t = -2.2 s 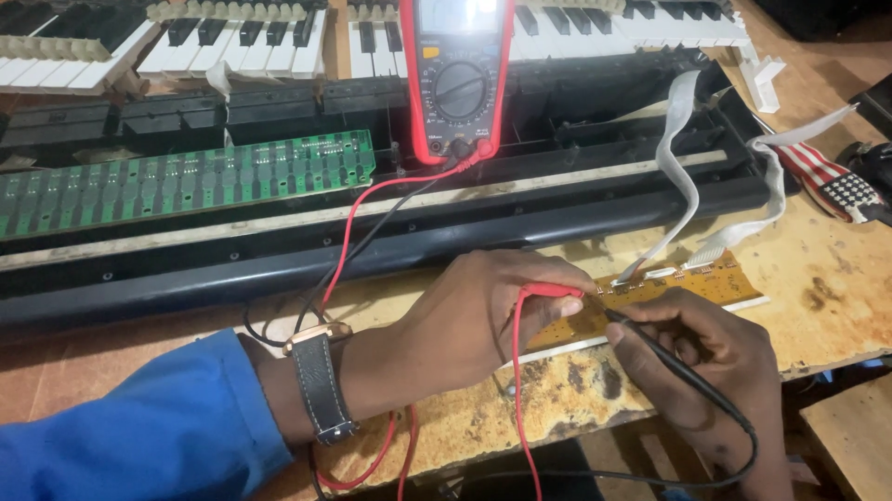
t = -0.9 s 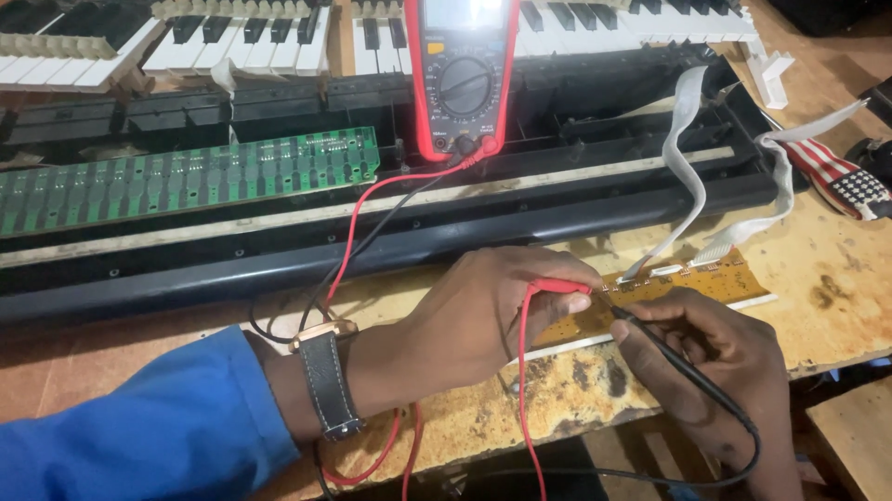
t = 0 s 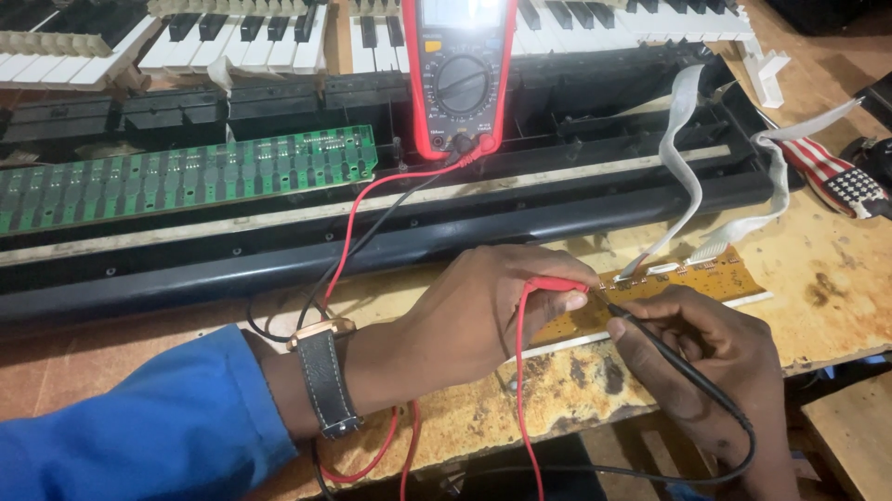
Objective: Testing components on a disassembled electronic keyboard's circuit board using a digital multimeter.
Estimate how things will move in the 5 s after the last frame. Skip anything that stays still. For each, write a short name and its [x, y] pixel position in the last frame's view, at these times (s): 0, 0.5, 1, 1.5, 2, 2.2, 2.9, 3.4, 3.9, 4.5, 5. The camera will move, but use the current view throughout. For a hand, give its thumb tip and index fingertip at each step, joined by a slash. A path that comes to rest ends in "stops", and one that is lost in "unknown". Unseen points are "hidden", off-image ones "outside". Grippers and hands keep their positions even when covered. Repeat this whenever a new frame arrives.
red multimeter probe: [559, 284] [559, 284] [558, 284] [559, 284] [562, 280] [586, 263] [583, 268] [586, 271] stops
left hand: [585, 297]/[599, 291] [584, 298]/[598, 288] [583, 299]/[598, 289] [582, 301]/[596, 290] [593, 293]/[599, 290] [629, 280]/[581, 320] [613, 276]/[597, 298] [612, 278]/[578, 316] [614, 286]/[598, 308] [613, 286]/[598, 303] [613, 285]/[593, 309]

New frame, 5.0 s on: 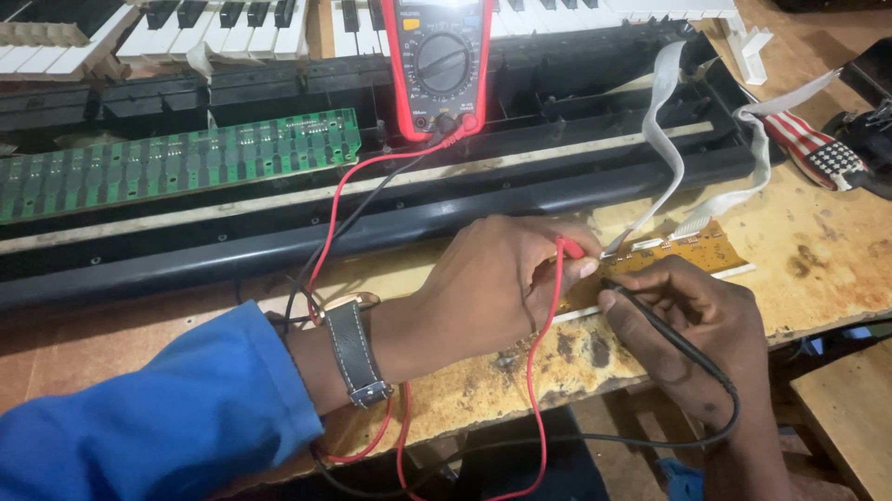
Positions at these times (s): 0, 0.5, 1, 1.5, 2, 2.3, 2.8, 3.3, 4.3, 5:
left hand: [594, 259]/[577, 284] [585, 255]/[551, 290] [594, 257]/[581, 282] [594, 252]/[570, 282] [594, 253]/[558, 286] [596, 256]/[568, 286] [599, 257]/[568, 287] [600, 257]/[579, 284] [596, 257]/[588, 280] [592, 256]/[578, 285]

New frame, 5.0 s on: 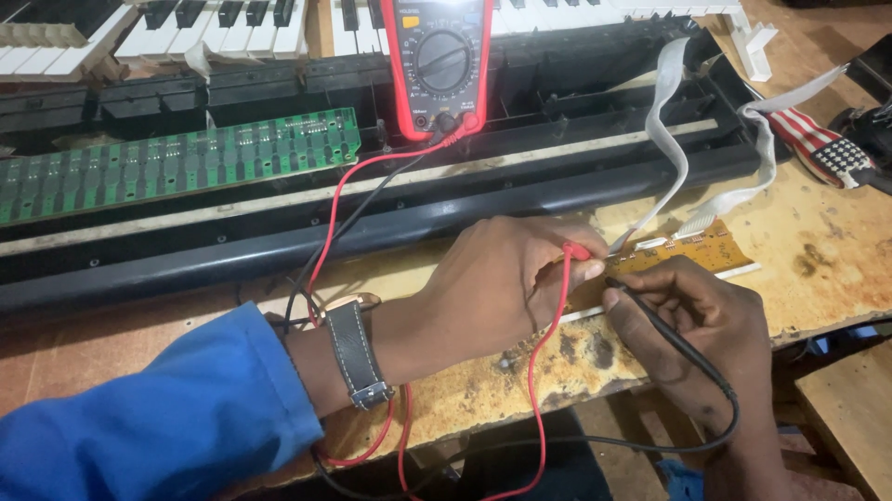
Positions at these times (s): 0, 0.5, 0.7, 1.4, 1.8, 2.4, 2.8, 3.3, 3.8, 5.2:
left hand: [595, 256]/[580, 286] [603, 255]/[574, 284] [601, 258]/[583, 282] [598, 267]/[605, 262] [598, 258]/[591, 277] [597, 259]/[595, 272] [594, 260]/[596, 266] [594, 260]/[598, 268] [588, 258]/[600, 264] [601, 257]/[587, 275]

